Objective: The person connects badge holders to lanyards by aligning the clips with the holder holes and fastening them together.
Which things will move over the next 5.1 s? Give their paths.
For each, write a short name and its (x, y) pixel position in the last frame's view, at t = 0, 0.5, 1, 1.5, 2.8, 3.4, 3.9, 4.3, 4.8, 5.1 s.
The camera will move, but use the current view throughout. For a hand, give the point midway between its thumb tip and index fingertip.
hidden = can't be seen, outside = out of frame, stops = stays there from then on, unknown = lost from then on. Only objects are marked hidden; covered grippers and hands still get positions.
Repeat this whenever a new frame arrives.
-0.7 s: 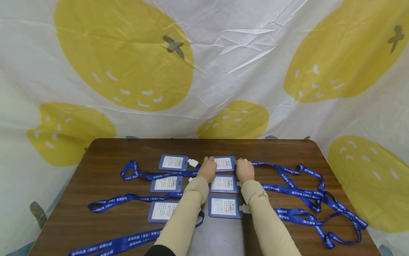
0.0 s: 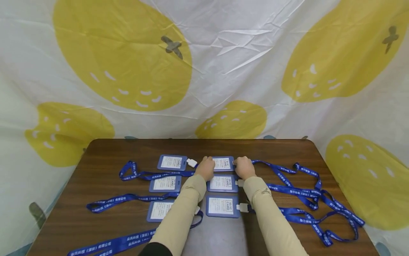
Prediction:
blue lanyard with white clip: (132, 240) (132, 240) (132, 240) (132, 240) (132, 240) (132, 240) (140, 246) (140, 244) stops
left hand: (209, 168) (208, 161) (204, 162) (194, 173) (165, 201) (162, 204) (161, 203) (163, 202) stops
right hand: (230, 161) (232, 161) (234, 165) (238, 174) (229, 203) (213, 211) (195, 205) (189, 203) stops

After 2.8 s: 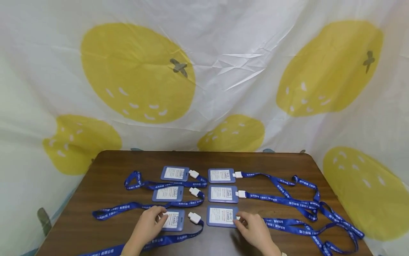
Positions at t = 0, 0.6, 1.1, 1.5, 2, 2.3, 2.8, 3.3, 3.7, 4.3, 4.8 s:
right hand: (229, 211) (213, 218) (196, 213) (191, 211) (191, 213) stops

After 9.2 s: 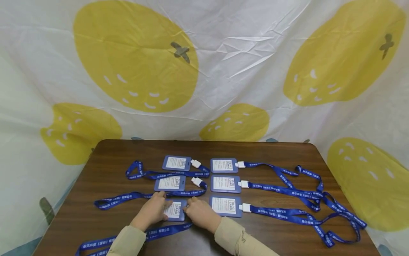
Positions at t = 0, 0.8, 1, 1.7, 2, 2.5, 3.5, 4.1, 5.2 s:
left hand: (170, 205) (169, 204) (168, 202) (167, 206) (167, 207) (166, 208) (167, 205) (168, 195) (165, 195)
right hand: (186, 205) (190, 204) (193, 203) (189, 206) (190, 206) (189, 206) (189, 205) (198, 197) (202, 182)

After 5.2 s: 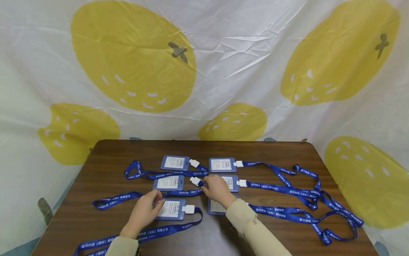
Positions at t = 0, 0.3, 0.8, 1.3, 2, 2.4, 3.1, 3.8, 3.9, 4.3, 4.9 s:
blue lanyard with white clip: (135, 195) (135, 195) (135, 195) (135, 195) (135, 195) (135, 195) (126, 197) stops
left hand: (164, 195) (163, 194) (164, 193) (164, 194) (162, 190) (164, 184) (158, 180) (161, 176) stops

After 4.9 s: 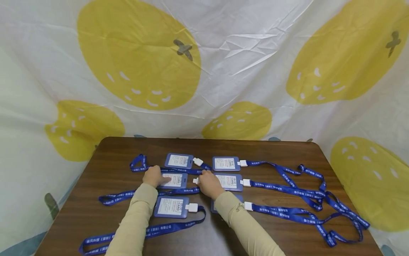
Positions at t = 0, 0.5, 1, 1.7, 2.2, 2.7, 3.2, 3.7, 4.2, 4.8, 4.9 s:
right hand: (197, 179) (196, 178) (193, 178) (191, 178) (191, 178) (191, 178) (190, 178) (189, 178) (190, 177) stops

